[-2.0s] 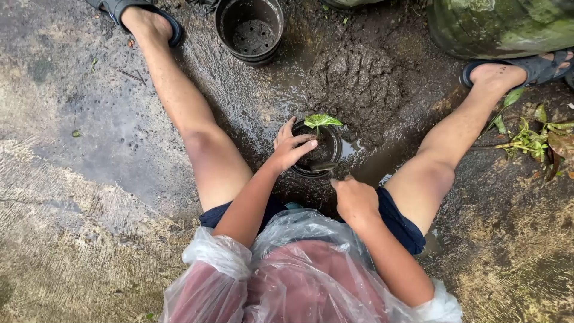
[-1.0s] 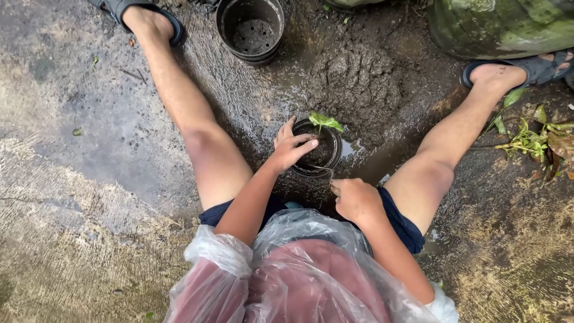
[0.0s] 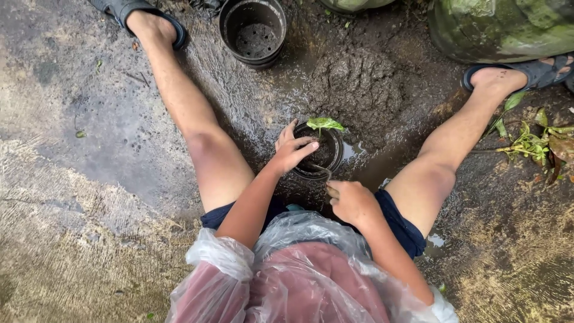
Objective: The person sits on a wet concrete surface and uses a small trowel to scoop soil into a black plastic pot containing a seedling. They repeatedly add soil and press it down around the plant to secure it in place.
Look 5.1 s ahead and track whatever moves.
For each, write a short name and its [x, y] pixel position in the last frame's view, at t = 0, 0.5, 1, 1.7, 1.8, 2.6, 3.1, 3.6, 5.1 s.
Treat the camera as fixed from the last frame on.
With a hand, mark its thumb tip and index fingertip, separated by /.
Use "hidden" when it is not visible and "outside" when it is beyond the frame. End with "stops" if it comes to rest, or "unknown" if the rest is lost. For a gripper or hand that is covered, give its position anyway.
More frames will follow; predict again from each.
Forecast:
small metal trowel with wooden handle: [326, 173] [333, 170] [333, 164] [336, 167] [337, 167] [374, 152] [327, 141] [319, 142] [317, 143]
left hand: [318, 144]/[316, 140] [318, 145]/[315, 140] [318, 145]/[317, 139] [317, 144]/[315, 140] [316, 142]/[315, 138] [336, 168]/[320, 146] [338, 188]/[333, 161] [336, 188]/[332, 162] [326, 175]/[323, 158]
right hand: [335, 199]/[329, 186] [349, 193]/[342, 188] [352, 193]/[342, 188] [351, 195]/[339, 184] [350, 199]/[341, 185] [379, 187]/[382, 167] [348, 160]/[336, 150] [333, 159]/[331, 154] [325, 159]/[326, 158]

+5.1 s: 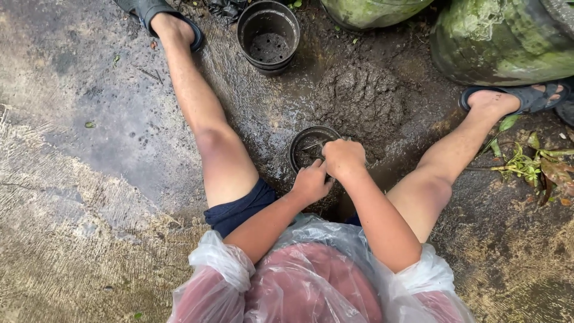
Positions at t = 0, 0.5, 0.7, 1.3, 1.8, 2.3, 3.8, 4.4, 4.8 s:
small metal trowel with wooden handle: [325, 146] [326, 147] [344, 146] [366, 138] [339, 151] [319, 145] [343, 173] [344, 151] [340, 139]
black plastic pot with seedling: [317, 153] [317, 154] [319, 157] [302, 145] [301, 140] [301, 138] [300, 142] [296, 139] [294, 142]
left hand: [330, 179]/[329, 163] [324, 177]/[322, 161] [300, 151]/[299, 138] [278, 137]/[273, 137] [308, 146]/[302, 135] [297, 136]/[298, 134] [329, 173]/[334, 144] [326, 177]/[335, 148] [317, 163]/[331, 143]
right hand: [332, 162]/[332, 162] [339, 162]/[334, 158] [362, 172]/[355, 154] [363, 159]/[367, 154] [342, 184]/[346, 166] [324, 174]/[322, 158] [341, 190]/[344, 191] [342, 164]/[342, 170] [337, 150]/[339, 153]

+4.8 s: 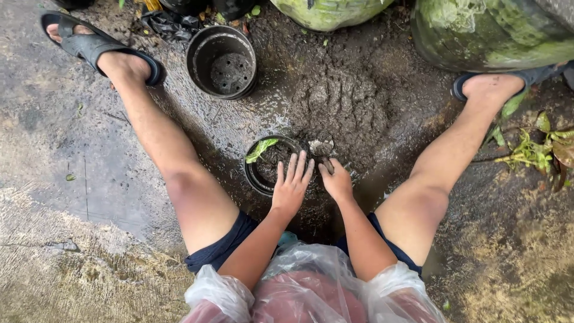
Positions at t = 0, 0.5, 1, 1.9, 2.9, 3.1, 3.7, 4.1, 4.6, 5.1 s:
small metal trowel with wooden handle: [323, 153] [330, 158] [351, 145] [325, 160] [335, 157] [336, 175] [321, 158] [325, 159] [332, 178] [329, 179]
black plastic pot with seedling: [274, 165] [276, 163] [273, 161] [275, 161] [272, 162] [271, 161] [271, 162] [274, 161] [294, 164] [297, 169]
left hand: [302, 181]/[313, 160] [295, 183]/[311, 160] [294, 189]/[306, 162] [293, 189]/[308, 163] [293, 185]/[305, 159] [292, 185]/[305, 159] [300, 190]/[303, 161] [251, 167]/[230, 154] [267, 165]/[265, 152] [273, 169]/[266, 156]
right hand: [321, 165]/[324, 166] [327, 178]/[333, 175] [344, 171]/[356, 167] [325, 184]/[331, 174] [330, 186]/[336, 178] [323, 193]/[325, 190] [317, 172]/[319, 171] [323, 182]/[323, 182] [336, 204]/[335, 205] [338, 212]/[341, 207]

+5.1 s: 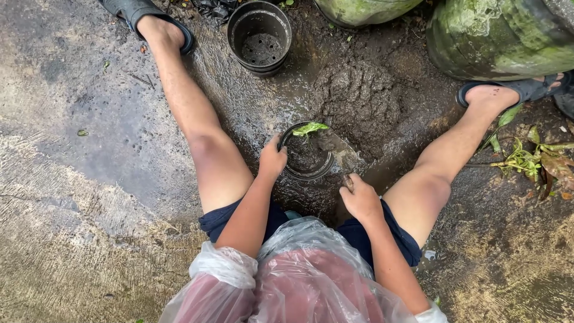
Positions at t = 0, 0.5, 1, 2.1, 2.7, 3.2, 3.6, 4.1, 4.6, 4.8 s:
small metal trowel with wooden handle: [339, 159] [338, 160] [328, 159] [322, 167] [327, 163] [327, 163] [327, 164] [332, 166] stops
left hand: [284, 146]/[278, 134] [282, 148]/[277, 140] [301, 168]/[279, 131] [306, 181]/[281, 133] stops
right hand: [345, 190]/[347, 188] [342, 194]/[349, 180] [331, 188]/[329, 175] [320, 180]/[323, 168] [322, 179]/[325, 169] [321, 178]/[325, 169] [322, 184]/[325, 172] [332, 189]/[331, 179] [337, 190]/[334, 186] [336, 189]/[334, 187]

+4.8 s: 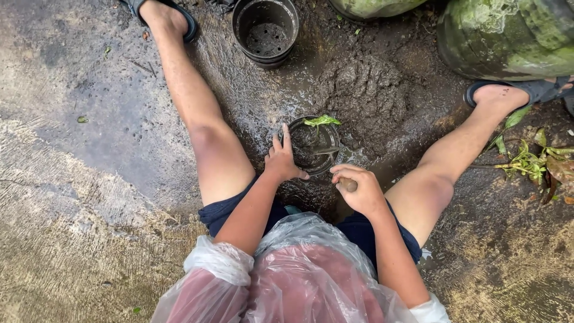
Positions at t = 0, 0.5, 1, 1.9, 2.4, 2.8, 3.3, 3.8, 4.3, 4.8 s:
small metal trowel with wooden handle: [335, 161] [336, 163] [336, 164] [339, 160] [337, 161] [337, 159] [336, 161] [333, 165] [337, 158] [344, 152]
right hand: [338, 187]/[336, 184] [337, 188]/[337, 187] [335, 189]/[337, 188] [338, 184]/[342, 183] [335, 185]/[338, 182] [335, 182]/[340, 180] [335, 185]/[337, 183] [335, 189]/[336, 186] [334, 177]/[339, 173] [344, 163]/[351, 160]

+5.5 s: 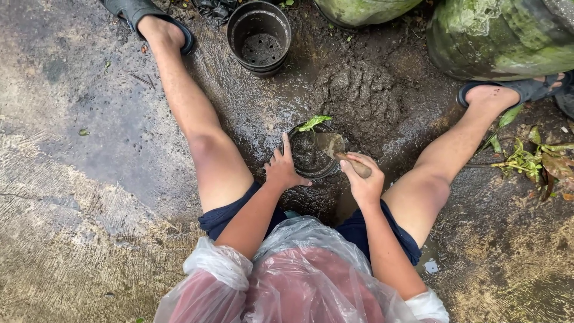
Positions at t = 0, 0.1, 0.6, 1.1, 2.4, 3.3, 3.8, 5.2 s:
small metal trowel with wooden handle: [337, 152] [338, 150] [336, 151] [334, 157] [360, 152] [346, 165] [342, 170] [342, 165]
right hand: [341, 163]/[348, 159] [345, 162]/[351, 158] [341, 161]/[348, 158] [330, 171]/[335, 165] [365, 168]/[369, 168] [340, 182]/[340, 181] stops

